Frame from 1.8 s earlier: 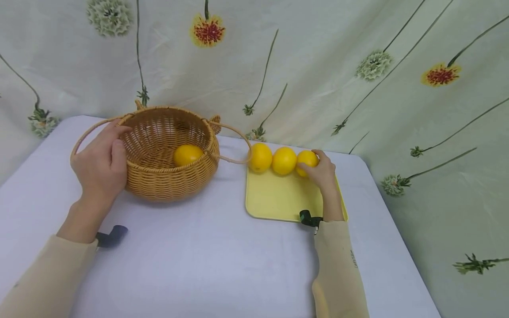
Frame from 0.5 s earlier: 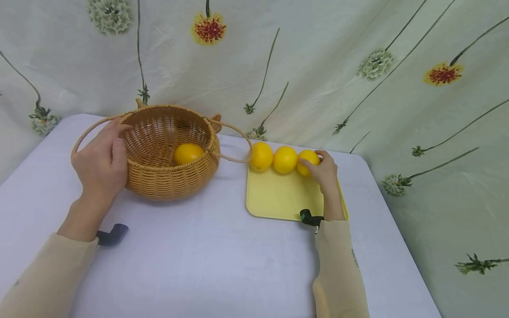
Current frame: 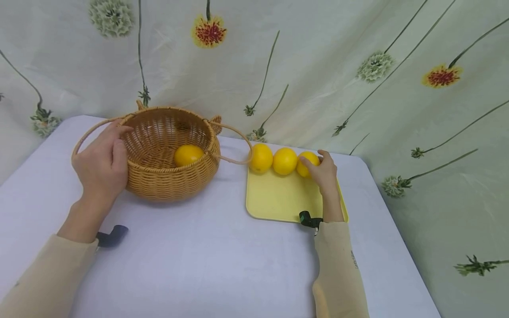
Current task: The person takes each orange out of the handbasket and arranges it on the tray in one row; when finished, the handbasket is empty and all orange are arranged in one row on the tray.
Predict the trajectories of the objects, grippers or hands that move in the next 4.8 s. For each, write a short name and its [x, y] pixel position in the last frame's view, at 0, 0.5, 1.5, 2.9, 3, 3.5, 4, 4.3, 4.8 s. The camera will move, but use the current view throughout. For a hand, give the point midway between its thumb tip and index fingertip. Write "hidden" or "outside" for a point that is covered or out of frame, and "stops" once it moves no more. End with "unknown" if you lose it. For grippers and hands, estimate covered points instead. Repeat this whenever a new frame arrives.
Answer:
orange: [189, 156] [189, 156] [189, 156] [189, 156] [189, 156] [189, 156] [171, 162] [160, 166] [154, 164]
right hand: [301, 154] [298, 150] [261, 143] [187, 110] [183, 109] [166, 119] [149, 153] [142, 167] [149, 166]

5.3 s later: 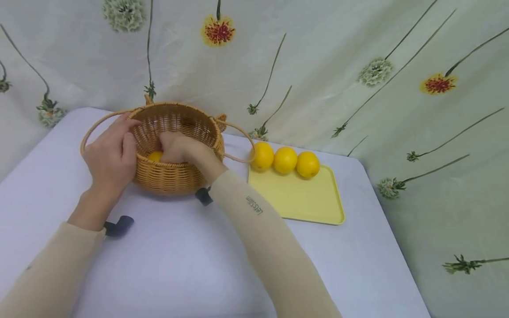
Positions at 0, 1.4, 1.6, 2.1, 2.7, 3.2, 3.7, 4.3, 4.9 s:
orange: [157, 158] [158, 133] [175, 129] [206, 152] [270, 151] [307, 144] [334, 152] [330, 169] [330, 167]
right hand: [151, 157] [150, 133] [162, 130] [196, 150] [260, 148] [298, 142] [322, 150] [324, 165] [323, 164]

